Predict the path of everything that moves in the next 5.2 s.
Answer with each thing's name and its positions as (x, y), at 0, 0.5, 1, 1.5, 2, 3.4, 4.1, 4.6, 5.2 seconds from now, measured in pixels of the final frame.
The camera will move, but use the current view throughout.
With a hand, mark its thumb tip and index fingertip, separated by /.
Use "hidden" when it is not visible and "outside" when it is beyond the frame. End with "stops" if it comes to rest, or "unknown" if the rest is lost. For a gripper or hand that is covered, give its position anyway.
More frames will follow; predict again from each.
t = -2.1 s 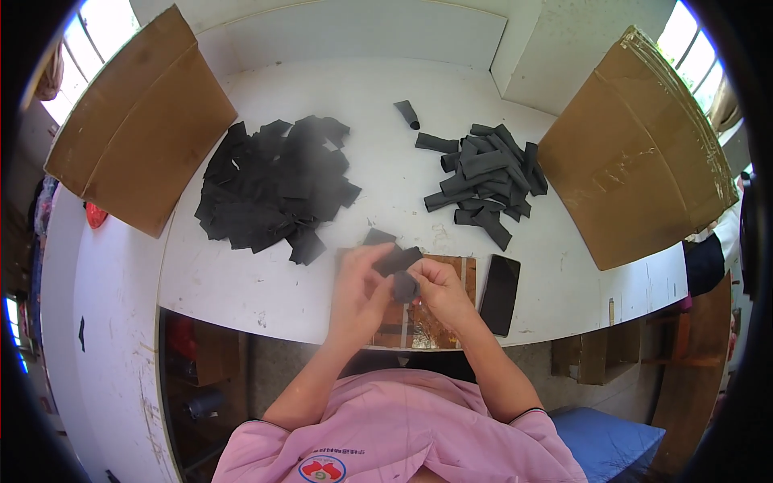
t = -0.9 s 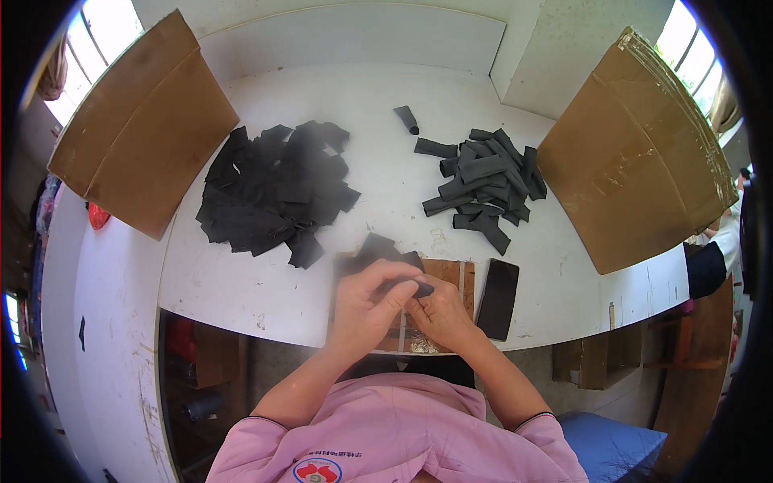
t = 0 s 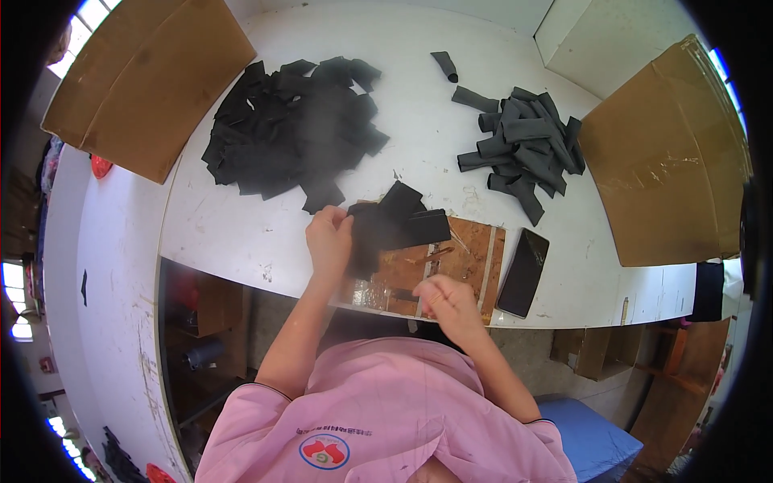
black fabric sleeve: (365, 239) (366, 264) (352, 261) (366, 272) (370, 261) (417, 306) (438, 244) (436, 248) (433, 250)
left hand: (351, 221)/(344, 217) (318, 260)/(328, 241) (341, 292)/(341, 281) (362, 282)/(355, 277) (364, 271)/(359, 254) (407, 308)/(400, 294) (418, 241)/(426, 220) (423, 248)/(419, 215) (434, 258)/(435, 250)
right hand: (429, 281)/(420, 294) (379, 241)/(374, 250) (377, 240)/(373, 252) (373, 282)/(371, 272) (380, 264)/(390, 262) (431, 294)/(432, 298) (448, 234)/(443, 250) (441, 240)/(437, 253) (432, 261)/(440, 255)

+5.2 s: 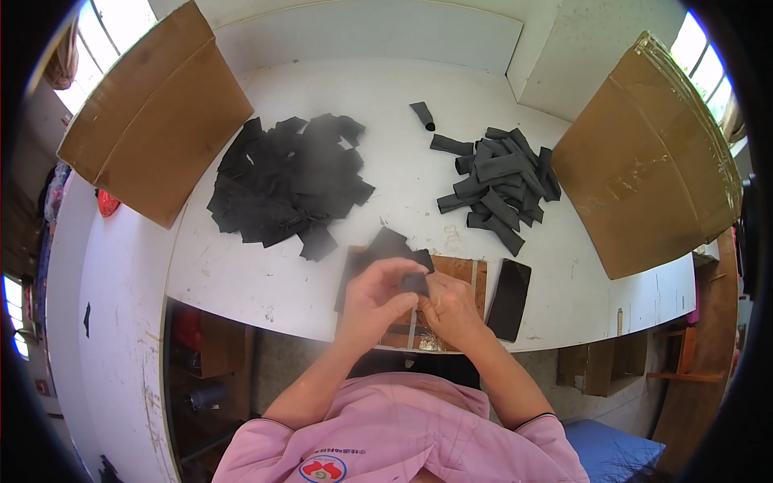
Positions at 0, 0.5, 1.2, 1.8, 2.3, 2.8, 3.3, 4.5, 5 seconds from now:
black fabric sleeve: hidden hidden hidden (395, 245) (384, 228) (402, 311) (431, 317) (409, 346) (407, 346)
black fabric sleeve: hidden hidden hidden hidden (381, 241) (390, 316) (387, 345) (371, 271) (371, 271)
left hand: (413, 289)/(413, 282) (433, 287)/(433, 276) (383, 263)/(391, 265) (387, 237)/(379, 231) (371, 213)/(365, 215) (372, 305)/(374, 302) (382, 344)/(374, 330) (401, 339)/(405, 332) (384, 340)/(394, 332)
right hand: (415, 295)/(422, 289) (413, 298)/(421, 294) (402, 299)/(419, 300) (445, 300)/(433, 322) (413, 330)/(416, 335) (401, 318)/(412, 298) (440, 308)/(438, 310) (424, 341)/(428, 337) (416, 337)/(420, 332)

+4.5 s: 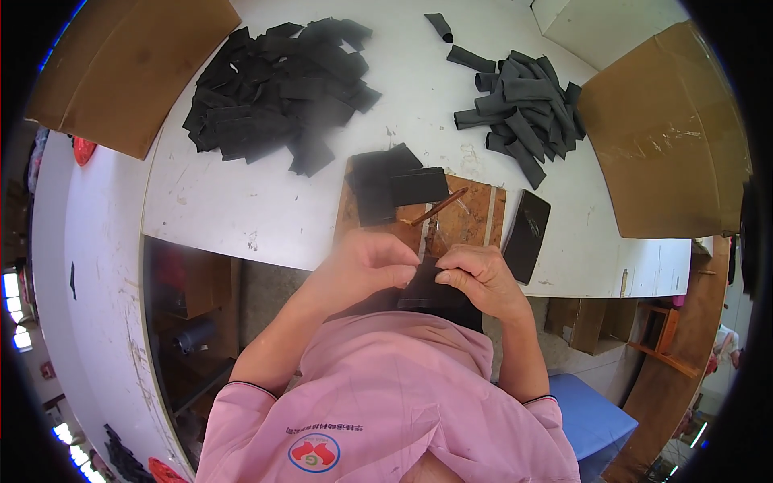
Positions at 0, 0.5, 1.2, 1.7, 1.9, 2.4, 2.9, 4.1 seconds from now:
black fabric sleeve: (422, 283) (418, 282) (412, 234) (420, 238) (418, 242) (429, 243) (428, 238) (387, 235)
left hand: (414, 273)/(417, 265) (392, 273)/(403, 263) (401, 249)/(399, 245) (408, 248)/(405, 224) (400, 249)/(399, 227) (405, 246)/(399, 216) (406, 259)/(405, 227) (356, 254)/(367, 213)
right hand: (437, 277)/(442, 272) (429, 271)/(433, 266) (421, 256)/(424, 250) (432, 261)/(428, 268) (425, 252)/(425, 264) (425, 262)/(436, 262) (427, 255)/(431, 260) (393, 250)/(401, 245)

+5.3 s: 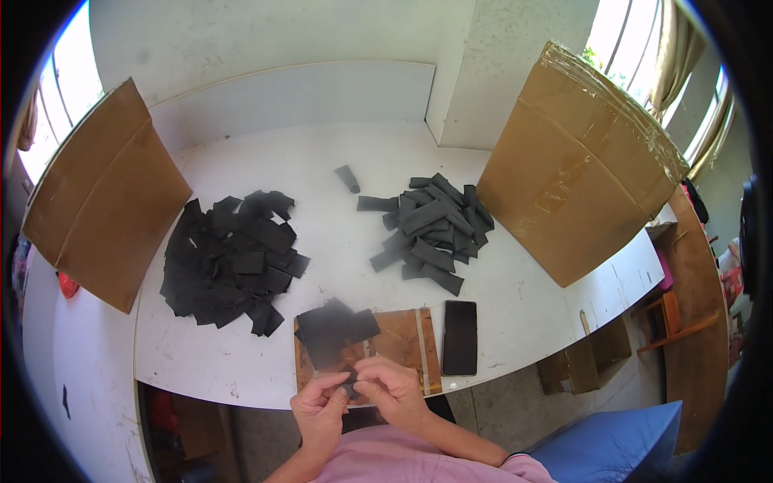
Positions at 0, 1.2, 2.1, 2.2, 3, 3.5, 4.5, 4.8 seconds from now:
black fabric sleeve: (350, 384) (322, 333) (329, 331) (334, 337) (332, 349) (350, 355) (347, 344) (347, 345)
left hand: (351, 387)/(347, 376) (290, 317)/(301, 303) (292, 321)/(308, 305) (295, 329)/(309, 308) (299, 337)/(310, 322) (327, 352)/(330, 333) (351, 353)/(350, 336) (340, 346)/(348, 336)
right hand: (357, 386)/(360, 381) (326, 318)/(326, 330) (328, 323)/(334, 340) (332, 324)/(337, 340) (329, 332)/(339, 348) (336, 342)/(343, 353) (354, 358)/(368, 351) (349, 358)/(360, 348)

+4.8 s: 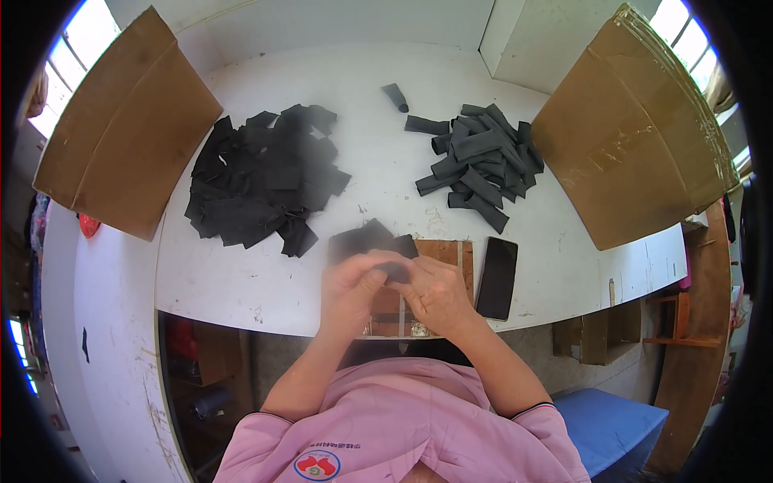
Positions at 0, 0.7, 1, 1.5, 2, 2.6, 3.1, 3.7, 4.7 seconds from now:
black fabric sleeve: (394, 273) (397, 278) (398, 275) (398, 276) (376, 273) (347, 262) (464, 144) (474, 152) (474, 152)
left hand: (385, 273)/(393, 262) (397, 283)/(414, 273) (406, 280)/(414, 262) (403, 273)/(407, 261) (356, 258)/(362, 251) (354, 255)/(349, 254) (308, 250)/(310, 242) (284, 268)/(284, 264) (279, 269)/(275, 263)
right hand: (389, 287)/(402, 276) (395, 287)/(396, 268) (399, 287)/(405, 283) (394, 287)/(405, 279) (386, 288)/(404, 289) (372, 279)/(387, 280) (464, 176)/(464, 197) outside (527, 367)/(518, 384)

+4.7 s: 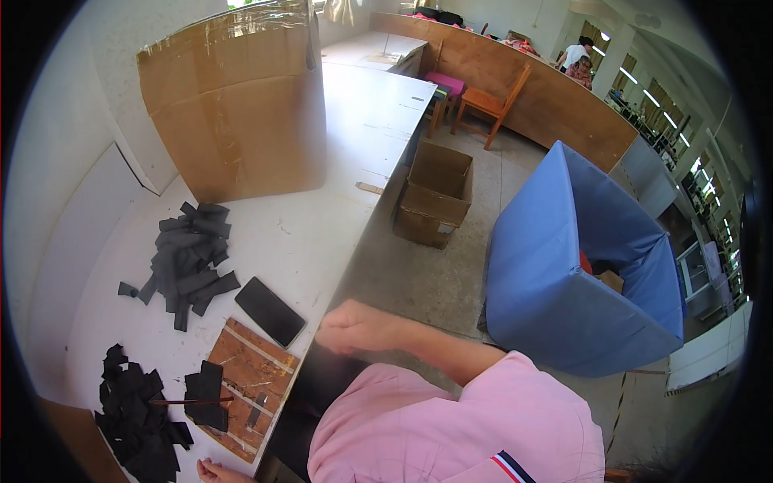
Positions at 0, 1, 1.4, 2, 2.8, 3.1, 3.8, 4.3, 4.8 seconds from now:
black fabric sleeve: (201, 402) (201, 402) (201, 402) (201, 402) (210, 402) (197, 425) (235, 417) (251, 414) (237, 408)
left hand: (201, 462)/(201, 462) (367, 473)/(356, 445) outside/(220, 478) (231, 447)/(221, 442) (234, 417)/(224, 416) (200, 449)/(201, 447) (222, 454)/(223, 450) (241, 431)/(242, 430) (252, 422)/(249, 424)
right hand: (319, 342)/(342, 354) (347, 342)/(359, 350) (370, 373)/(364, 359) (357, 351)/(362, 353) (279, 414)/(287, 415) (246, 426)/(256, 428) (231, 424)/(233, 418) (267, 411)/(247, 411) (257, 429)/(245, 414)

